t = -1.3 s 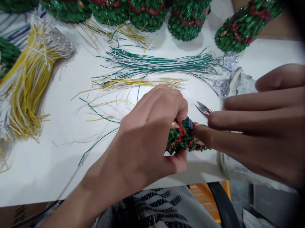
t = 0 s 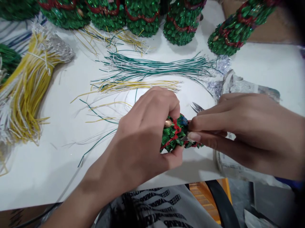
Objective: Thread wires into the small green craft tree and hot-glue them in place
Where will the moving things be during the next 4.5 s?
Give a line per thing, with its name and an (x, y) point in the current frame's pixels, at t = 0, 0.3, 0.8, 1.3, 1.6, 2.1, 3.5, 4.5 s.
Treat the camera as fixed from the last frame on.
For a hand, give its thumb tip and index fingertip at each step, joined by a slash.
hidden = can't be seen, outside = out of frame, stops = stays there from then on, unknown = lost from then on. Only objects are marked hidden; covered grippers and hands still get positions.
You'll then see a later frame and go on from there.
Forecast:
slim metal tweezers: hidden (191, 138) (207, 130) (196, 135) hidden hidden (192, 137) hidden
left hand: (168, 139)/(176, 120) (170, 138)/(179, 122) (178, 141)/(185, 120) (171, 137)/(187, 123) (168, 139)/(186, 122) stops
right hand: (196, 132)/(211, 144) (192, 132)/(207, 145) (209, 138)/(206, 132) (203, 133)/(207, 135) (203, 136)/(205, 135) (199, 137)/(204, 137) (191, 137)/(205, 146) (192, 139)/(203, 149)

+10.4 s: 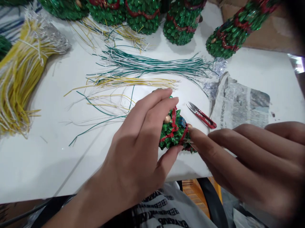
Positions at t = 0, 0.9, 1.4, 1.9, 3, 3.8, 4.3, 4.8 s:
slim metal tweezers: (191, 142) (191, 137) (189, 139) (189, 138) hidden (197, 133) (194, 133) (194, 135)
left hand: (171, 139)/(180, 100) (172, 134)/(181, 96) (172, 136)/(184, 96) (173, 136)/(185, 96) (174, 135)/(190, 91) (174, 136)/(189, 98) (171, 135)/(197, 94) (168, 137)/(188, 97)
right hand: (199, 148)/(193, 138) (202, 145)/(195, 133) (200, 144)/(195, 136) (194, 136)/(192, 135) (198, 139)/(190, 135) (184, 134)/(206, 140) (182, 133)/(204, 139) (179, 131)/(202, 142)

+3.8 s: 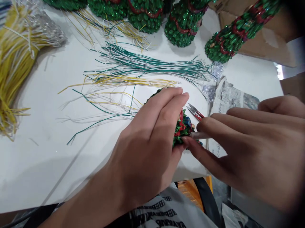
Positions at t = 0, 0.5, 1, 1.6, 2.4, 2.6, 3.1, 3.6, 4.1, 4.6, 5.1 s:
left hand: (179, 138)/(196, 100) (176, 137)/(206, 97) (173, 138)/(197, 99) (178, 137)/(191, 99) (176, 136)/(189, 98) (176, 136)/(186, 98) (176, 136)/(184, 97) (177, 137)/(183, 98) (177, 136)/(182, 96) (176, 136)/(183, 97) (177, 135)/(188, 98)
right hand: (189, 136)/(209, 141) (187, 135)/(207, 141) (185, 133)/(205, 144) (186, 133)/(211, 146) (191, 135)/(206, 144) (189, 135)/(203, 142) (187, 136)/(201, 140) (188, 137)/(200, 141) (188, 136)/(200, 141) (186, 137)/(202, 144) (187, 135)/(204, 148)

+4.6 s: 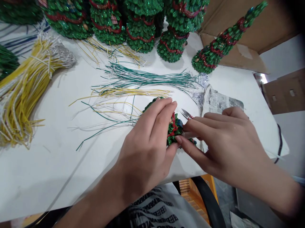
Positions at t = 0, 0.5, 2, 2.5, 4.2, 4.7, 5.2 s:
small green craft tree with red garland: (171, 128) (171, 128) (165, 132) (165, 133) (159, 130) (160, 126) (161, 125)
slim metal tweezers: (190, 135) (190, 135) hidden (210, 132) (182, 147) (180, 138) hidden
left hand: (171, 137)/(173, 104) (172, 135)/(177, 105) (159, 142)/(163, 111) (160, 144)/(167, 117) (165, 146)/(167, 136) (163, 141)/(170, 126) (164, 139)/(171, 123)
right hand: (179, 136)/(193, 142) (180, 134)/(195, 145) (196, 125)/(207, 140) (207, 134)/(204, 126) (180, 148)/(185, 150) (185, 142)/(185, 149) unknown

